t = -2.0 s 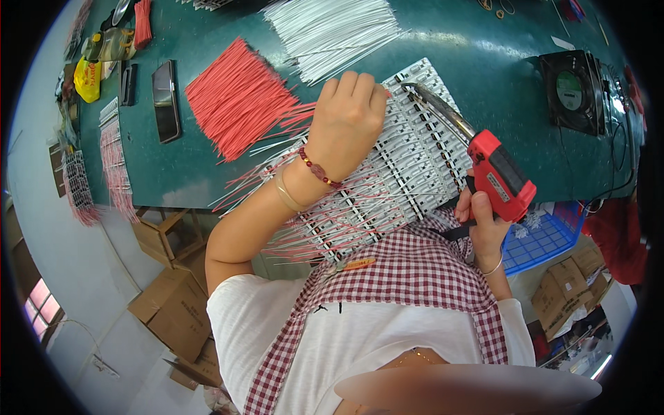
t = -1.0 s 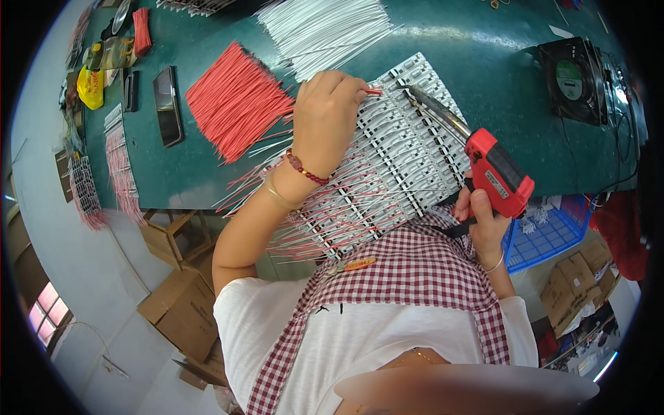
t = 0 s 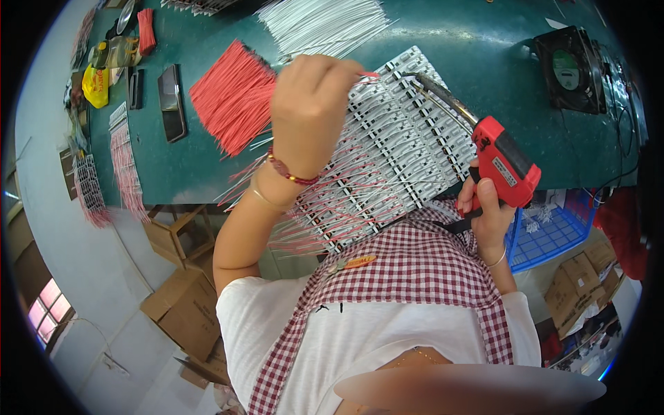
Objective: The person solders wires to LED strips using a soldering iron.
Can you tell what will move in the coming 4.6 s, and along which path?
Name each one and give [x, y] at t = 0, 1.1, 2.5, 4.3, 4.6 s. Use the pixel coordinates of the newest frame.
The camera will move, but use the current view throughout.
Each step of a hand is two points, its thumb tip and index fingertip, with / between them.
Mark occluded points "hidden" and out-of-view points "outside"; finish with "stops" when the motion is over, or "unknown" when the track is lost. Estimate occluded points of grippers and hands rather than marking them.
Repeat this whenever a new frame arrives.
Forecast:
red soldering gun: [500, 159] [488, 167] [549, 166] [526, 60] [487, 56]
small bunch of red wires: [262, 101] [303, 122] [336, 172] hidden hidden
left hand: [345, 76]/[353, 67] [370, 104]/[378, 90] [326, 174]/[334, 173] [471, 128]/[463, 122] [451, 115]/[442, 116]
right hand: [483, 178]/[473, 160] [464, 190]/[463, 173] [555, 196]/[518, 155] unknown

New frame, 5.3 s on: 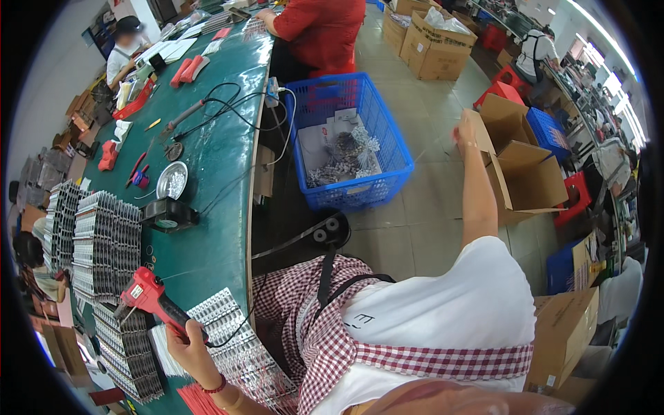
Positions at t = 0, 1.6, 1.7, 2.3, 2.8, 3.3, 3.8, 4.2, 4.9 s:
red soldering gun: [145, 292] [199, 284] [198, 283] [187, 314] [190, 301] [218, 317] [217, 312] [219, 270] [219, 280]
small bunch of red wires: hidden hidden hidden hidden hidden hidden [248, 354] [232, 402] [225, 396]
left hand: [187, 320]/[191, 325] [245, 315]/[235, 312] [247, 316]/[231, 308] [219, 337]/[220, 333] [225, 337]/[219, 330] [249, 361]/[247, 358] [255, 361]/[248, 359] [218, 365]/[210, 358] [214, 355]/[208, 354]
right hand: [464, 112]/[453, 128] [215, 315]/[197, 307] [212, 315]/[196, 308] [209, 338]/[196, 314] [211, 331]/[204, 316] [238, 353]/[235, 344] [252, 349]/[225, 331] [235, 294]/[229, 284] [232, 304]/[233, 293]

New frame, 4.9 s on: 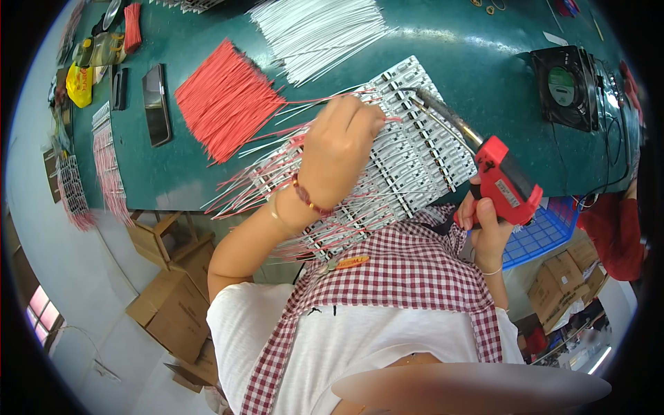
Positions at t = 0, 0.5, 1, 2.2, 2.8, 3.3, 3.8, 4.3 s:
red soldering gun: [503, 178] [496, 164] [488, 183] [510, 171] [481, 180] [479, 181] [496, 188] [484, 190]
small bunch of red wires: [300, 140] [337, 199] [333, 212] [287, 149] [301, 142] [300, 146] [301, 143] [306, 155]
left hand: [376, 124]/[380, 116] [427, 198]/[430, 192] [420, 201]/[423, 194] [354, 129]/[368, 115] [374, 123]/[372, 115] [374, 124]/[377, 112] [370, 119]/[375, 109] [382, 130]/[378, 125]
right hand: [482, 198]/[475, 172] [451, 199]/[456, 161] [433, 206]/[448, 173] [482, 188]/[479, 164] [452, 200]/[461, 180] [451, 200]/[458, 186] [471, 203]/[474, 177] [462, 203]/[462, 193]

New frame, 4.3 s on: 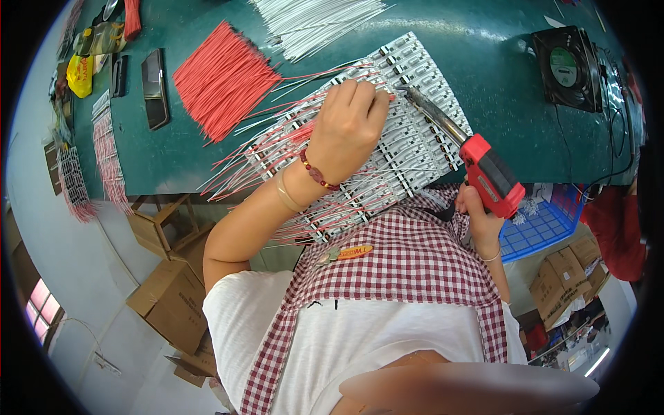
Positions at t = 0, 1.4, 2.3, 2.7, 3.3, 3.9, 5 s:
red soldering gun: [489, 173] [497, 185] [491, 191] [487, 195] [490, 198] [493, 200] [493, 206]
small bunch of red wires: [304, 133] [299, 120] [311, 135] [315, 142] [312, 148] [314, 155] [314, 133]
left hand: [382, 108]/[378, 102] [376, 105]/[384, 94] [381, 113]/[389, 102] [386, 122]/[398, 107] [388, 124]/[388, 116] [379, 138]/[390, 126] [386, 127]/[394, 120]
right hand: [466, 187]/[466, 176] [469, 198]/[472, 172] [460, 203]/[464, 188] [458, 208]/[462, 191] [460, 211]/[463, 195] [468, 211]/[471, 186] [465, 216]/[469, 196]

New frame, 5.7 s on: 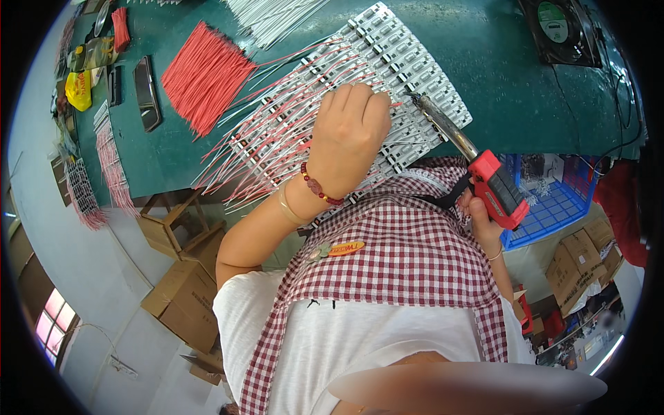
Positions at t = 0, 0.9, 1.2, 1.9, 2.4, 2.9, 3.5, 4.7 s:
red soldering gun: [495, 187] [491, 188] [490, 191] [504, 193] [492, 195] [494, 199] [489, 203] [488, 208]
small bunch of red wires: [305, 144] [309, 149] [310, 151] [310, 137] [315, 151] [315, 152] [319, 155] [324, 159]
left hand: [379, 109]/[384, 103] [378, 120]/[393, 103] [386, 119]/[383, 111] [384, 115]/[387, 106] [385, 127]/[399, 111] [387, 129]/[393, 113] [390, 130]/[403, 119] [397, 139]/[404, 128]
right hand: [465, 200]/[470, 181] [462, 200]/[464, 187] [460, 201]/[464, 190] [474, 209]/[475, 183] [462, 207]/[463, 196] [463, 210]/[465, 198] [461, 213]/[463, 202] [460, 217]/[462, 206]

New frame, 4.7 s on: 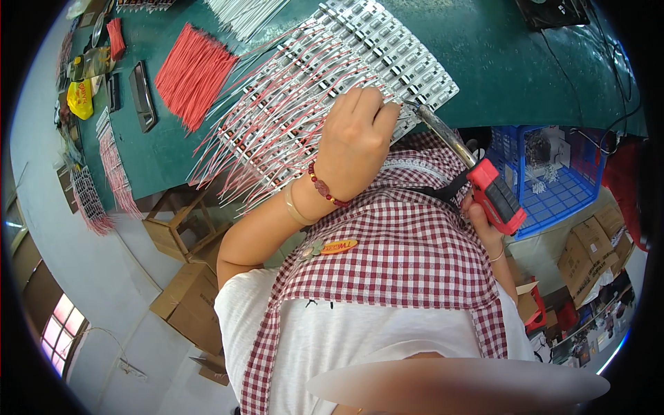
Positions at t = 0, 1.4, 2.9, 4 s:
red soldering gun: [493, 194] [493, 204] [511, 186] [490, 190]
small bunch of red wires: [311, 148] [314, 132] [306, 138] hidden
left hand: [386, 122]/[393, 110] [391, 108]/[389, 106] [382, 116]/[382, 109] [382, 110]/[380, 106]
right hand: [463, 205]/[466, 193] [462, 212]/[466, 202] [489, 201]/[484, 173] [462, 201]/[465, 188]

